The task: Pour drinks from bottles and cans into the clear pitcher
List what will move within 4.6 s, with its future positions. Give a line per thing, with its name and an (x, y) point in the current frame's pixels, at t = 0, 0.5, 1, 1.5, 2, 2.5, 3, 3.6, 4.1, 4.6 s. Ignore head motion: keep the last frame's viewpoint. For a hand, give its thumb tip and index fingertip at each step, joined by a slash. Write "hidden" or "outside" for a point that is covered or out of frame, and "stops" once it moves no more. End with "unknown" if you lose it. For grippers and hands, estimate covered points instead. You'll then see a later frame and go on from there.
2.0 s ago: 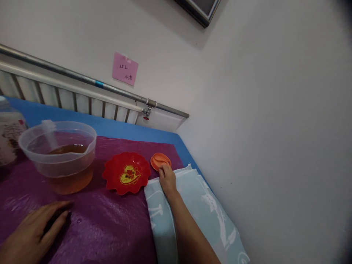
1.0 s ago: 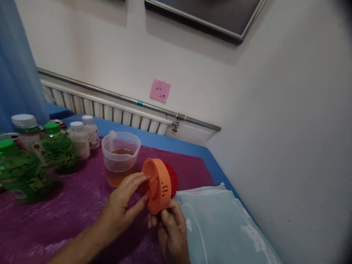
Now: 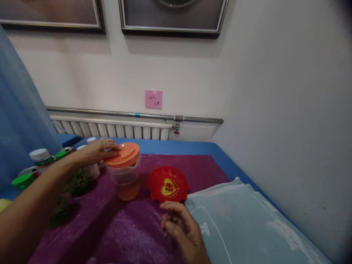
left hand: (120, 151)/(123, 151) (118, 146)/(126, 153) (118, 153)/(127, 153) (121, 151)/(127, 154) (122, 151)/(127, 153) (124, 155)/(131, 155) (126, 163)/(131, 156) (131, 160)/(136, 152) (114, 173)/(120, 157) (92, 180)/(97, 202)
right hand: (167, 220)/(163, 208) (160, 226)/(156, 216) (157, 231)/(152, 220) (155, 230)/(150, 223) (153, 230)/(149, 223) (154, 229)/(149, 223) (152, 230)/(147, 224) (153, 234)/(146, 228) (161, 237)/(154, 230) (190, 189)/(175, 196)

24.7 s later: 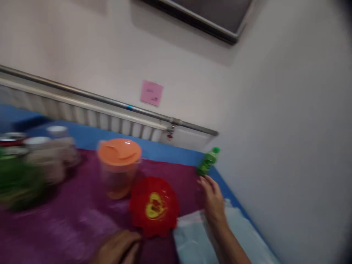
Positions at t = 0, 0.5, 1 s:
green tea bottle: (19, 183) (19, 183) (21, 207)

